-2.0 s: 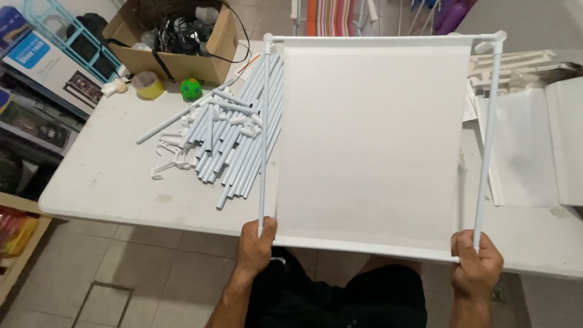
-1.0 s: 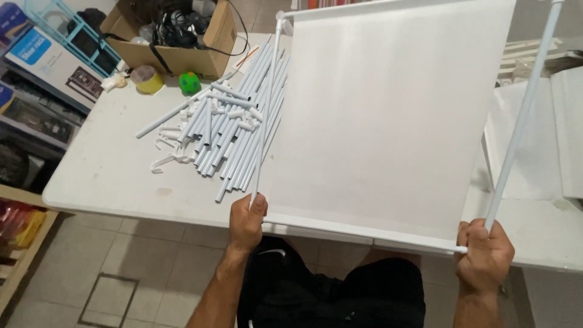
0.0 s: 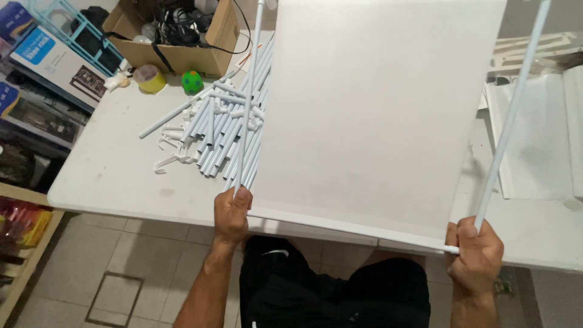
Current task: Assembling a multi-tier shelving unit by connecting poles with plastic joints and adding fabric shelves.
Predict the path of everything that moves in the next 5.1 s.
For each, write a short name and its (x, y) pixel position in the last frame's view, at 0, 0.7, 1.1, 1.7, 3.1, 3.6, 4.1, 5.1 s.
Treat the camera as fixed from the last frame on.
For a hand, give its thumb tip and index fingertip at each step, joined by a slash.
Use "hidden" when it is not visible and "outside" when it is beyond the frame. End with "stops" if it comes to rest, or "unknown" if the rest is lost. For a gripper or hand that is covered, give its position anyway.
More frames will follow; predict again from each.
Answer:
white fabric shelf sheet: (372, 109) (372, 115) (355, 134) (341, 114) (295, 133) (345, 200) (318, 253) (175, 270)
white metal side pole: (249, 96) (251, 97) (262, 101) (242, 64) (149, 91) (216, 163) (221, 244) (127, 263)
white metal side pole: (510, 118) (500, 131) (463, 152) (443, 159) (474, 125) (483, 246) (434, 277) hidden
white metal cross pole: hidden hidden (390, 39) (405, 25) hidden (408, 108) (334, 190) (236, 259)
white metal cross pole: (351, 231) (344, 228) (332, 216) (282, 191) (223, 267) (257, 318) (318, 322) hidden
white plastic corner joint: hidden hidden (298, 21) hidden hidden (263, 62) (214, 161) (104, 218)
white plastic corner joint: (537, 6) (541, 8) (482, 61) (495, 65) hidden hidden (459, 203) (412, 272)
white plastic corner joint: hidden hidden (229, 180) (195, 132) (87, 205) (168, 281) (236, 309) hidden
white plastic corner joint: hidden hidden hidden (378, 251) hidden (411, 304) (406, 299) (372, 290)
left hand: (242, 190)/(247, 210) (242, 177)/(242, 203) (240, 177)/(242, 166) (345, 226)/(340, 253) (309, 293)/(308, 257) unknown
right hand: (466, 219)/(460, 245) (457, 227)/(450, 251) (437, 230)/(434, 246) (375, 237)/(378, 245) (400, 227)/(410, 229) (563, 180)/(528, 176) (463, 229)/(440, 213) (412, 311)/(399, 304)

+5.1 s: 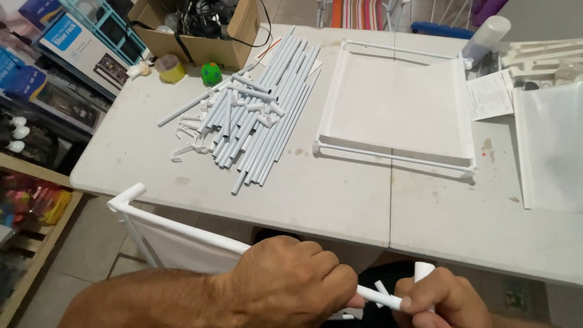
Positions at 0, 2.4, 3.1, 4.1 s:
white fabric shelf sheet: (187, 255) (207, 290) (276, 261) (345, 223)
white metal side pole: (141, 244) (59, 283) (151, 220) (244, 204)
white metal side pole: hidden (488, 151) (386, 178) (386, 178)
white metal cross pole: (246, 249) (139, 242) (251, 197) (355, 141)
white metal cross pole: hidden (293, 274) (286, 288) (331, 303)
white plastic corner joint: (122, 200) (19, 253) (121, 171) (245, 129)
white plastic corner joint: (423, 275) hidden (464, 179) (464, 179)
white plastic corner joint: hidden hidden (207, 295) (247, 297)
white plastic corner joint: (380, 290) (356, 140) hidden hidden
left hand: (366, 297)/(323, 287) (228, 230)/(214, 236) (348, 223)/(321, 215) (249, 204)/(251, 210)
right hand: (420, 314)/(406, 306) outside/(568, 142) (387, 259)/(392, 201) (419, 233)/(422, 247)

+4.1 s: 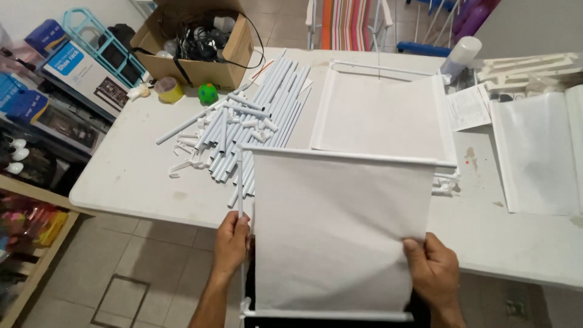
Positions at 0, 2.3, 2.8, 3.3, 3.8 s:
white fabric shelf sheet: (337, 232) (493, 145) stops
white metal side pole: (240, 219) (202, 219) (202, 220) (210, 235) hidden
white metal cross pole: (344, 156) (326, 168) (329, 171) (327, 195) (348, 265)
white metal cross pole: (328, 315) (259, 276) (262, 276) (258, 272) hidden
white plastic corner joint: (240, 147) (216, 146) (216, 148) (236, 173) (220, 251)
white plastic corner joint: (244, 312) (190, 295) (190, 296) hidden hidden
left hand: (245, 218)/(247, 224) (206, 228)/(216, 227) (206, 231)/(215, 230) (211, 247)/(220, 243) (237, 271)/(224, 210)

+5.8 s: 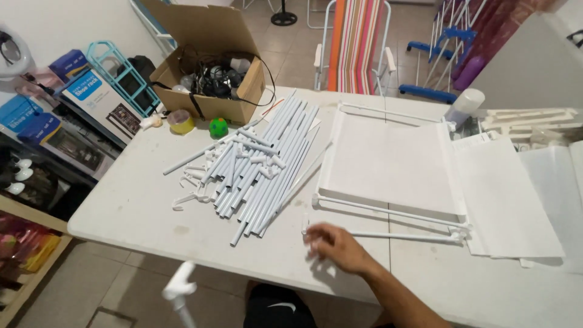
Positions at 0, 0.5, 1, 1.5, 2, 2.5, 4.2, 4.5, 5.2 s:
white metal side pole: hidden hidden (225, 213) (205, 185) (107, 212) (232, 262) (383, 316) (425, 259) (288, 243)
white metal cross pole: hidden hidden outside (329, 316) (371, 234) hidden (302, 212) stops
white plastic corner joint: hidden hidden (245, 110) (236, 71) (106, 110) (252, 192) hidden (513, 323) outside
white plastic corner joint: hidden hidden hidden (180, 320) (128, 323) outside hidden hidden hidden

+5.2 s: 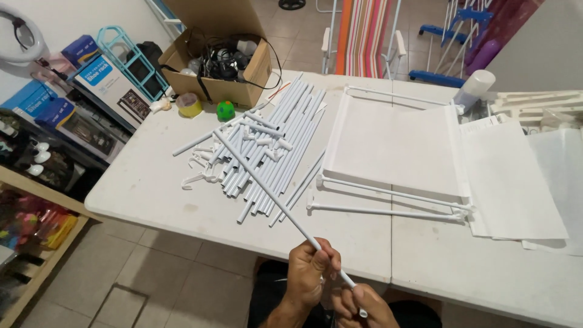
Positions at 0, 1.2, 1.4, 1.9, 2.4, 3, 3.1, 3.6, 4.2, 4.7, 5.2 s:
white metal side pole: (281, 208) (297, 183) (294, 178) (286, 187) stops
white plastic corner joint: (363, 313) (392, 297) (392, 297) (380, 279) (319, 226) hidden hidden hidden hidden hidden hidden
left hand: (325, 253)/(331, 256) (294, 207)/(281, 206) (286, 197)/(276, 198) (313, 215)/(310, 212) (329, 227)/(331, 235) (285, 149)/(280, 140) (323, 190)/(315, 200) (250, 221)/(266, 232) (281, 194)/(311, 203) (332, 221)/(356, 220) (343, 213)/(348, 206)
right hand: (356, 288)/(356, 313) (373, 289)/(389, 297) (375, 289)/(390, 298) (370, 282)/(381, 277) (352, 263)/(362, 225) (386, 252)/(387, 240) (387, 252)/(387, 241) (386, 252)/(386, 243) (387, 253)/(386, 244) (387, 254)/(387, 245) (382, 251)/(385, 243)

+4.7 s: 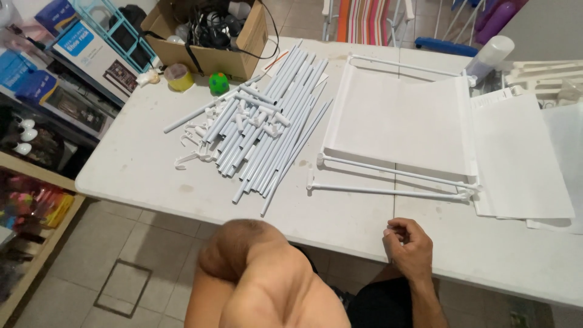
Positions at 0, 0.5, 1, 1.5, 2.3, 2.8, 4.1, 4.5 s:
white metal side pole: (389, 192) (389, 192) (387, 192) (377, 220) (296, 233) (240, 235) (87, 172) (129, 188)
white plastic corner joint: (465, 195) (465, 195) (465, 195) (473, 237) (408, 253) (359, 234) hidden (283, 145)
white plastic corner joint: (310, 186) (311, 185) (312, 184) (276, 195) (183, 225) (113, 235) hidden (228, 271)
left hand: (346, 218)/(370, 211) (345, 191)/(351, 185) (349, 189)/(353, 190) (336, 213)/(328, 214) (289, 232)/(268, 238) (234, 235)/(224, 232) (88, 229)/(106, 220) (177, 216)/(175, 207)
right hand: (388, 233)/(388, 225) (383, 230)/(387, 223) (385, 229)/(387, 223) (492, 252)/(463, 219) (388, 253)/(394, 257) (344, 227)/(354, 245) (267, 155)/(269, 126) (233, 281)/(227, 258)

